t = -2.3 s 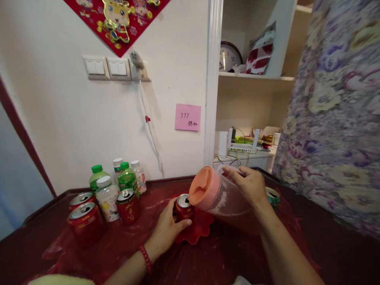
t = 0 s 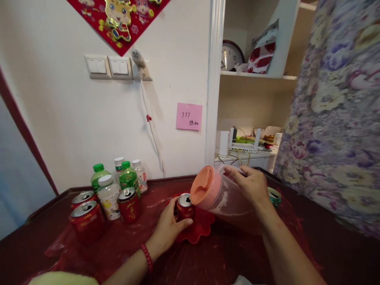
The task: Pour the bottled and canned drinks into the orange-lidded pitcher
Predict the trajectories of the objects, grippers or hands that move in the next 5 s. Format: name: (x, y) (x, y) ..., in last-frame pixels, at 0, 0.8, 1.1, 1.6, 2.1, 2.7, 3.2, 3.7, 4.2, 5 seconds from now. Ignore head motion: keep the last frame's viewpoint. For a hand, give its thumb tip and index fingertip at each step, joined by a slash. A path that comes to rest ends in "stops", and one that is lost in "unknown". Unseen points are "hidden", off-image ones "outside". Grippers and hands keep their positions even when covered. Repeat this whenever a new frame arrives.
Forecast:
clear pitcher with orange lid: (225, 198) (225, 198) (225, 198) (225, 199) (224, 199) (225, 198) (225, 198) (224, 198) (225, 198) (227, 188)
right hand: (225, 167)/(241, 182) (224, 167)/(239, 182) (224, 167)/(239, 182) (225, 167)/(240, 182) (224, 167)/(239, 182) (224, 167)/(240, 181) (225, 167)/(240, 182) (225, 167)/(240, 182) (232, 163)/(242, 180) (247, 163)/(247, 179)

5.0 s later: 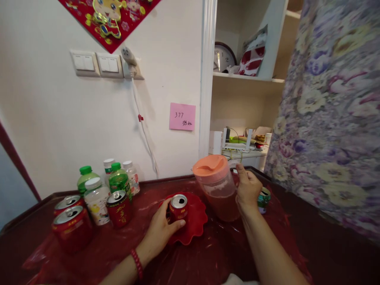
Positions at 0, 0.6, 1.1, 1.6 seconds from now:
right hand: (238, 163)/(239, 179) (243, 173)/(241, 188) (245, 174)/(241, 180) (266, 161)/(274, 165)

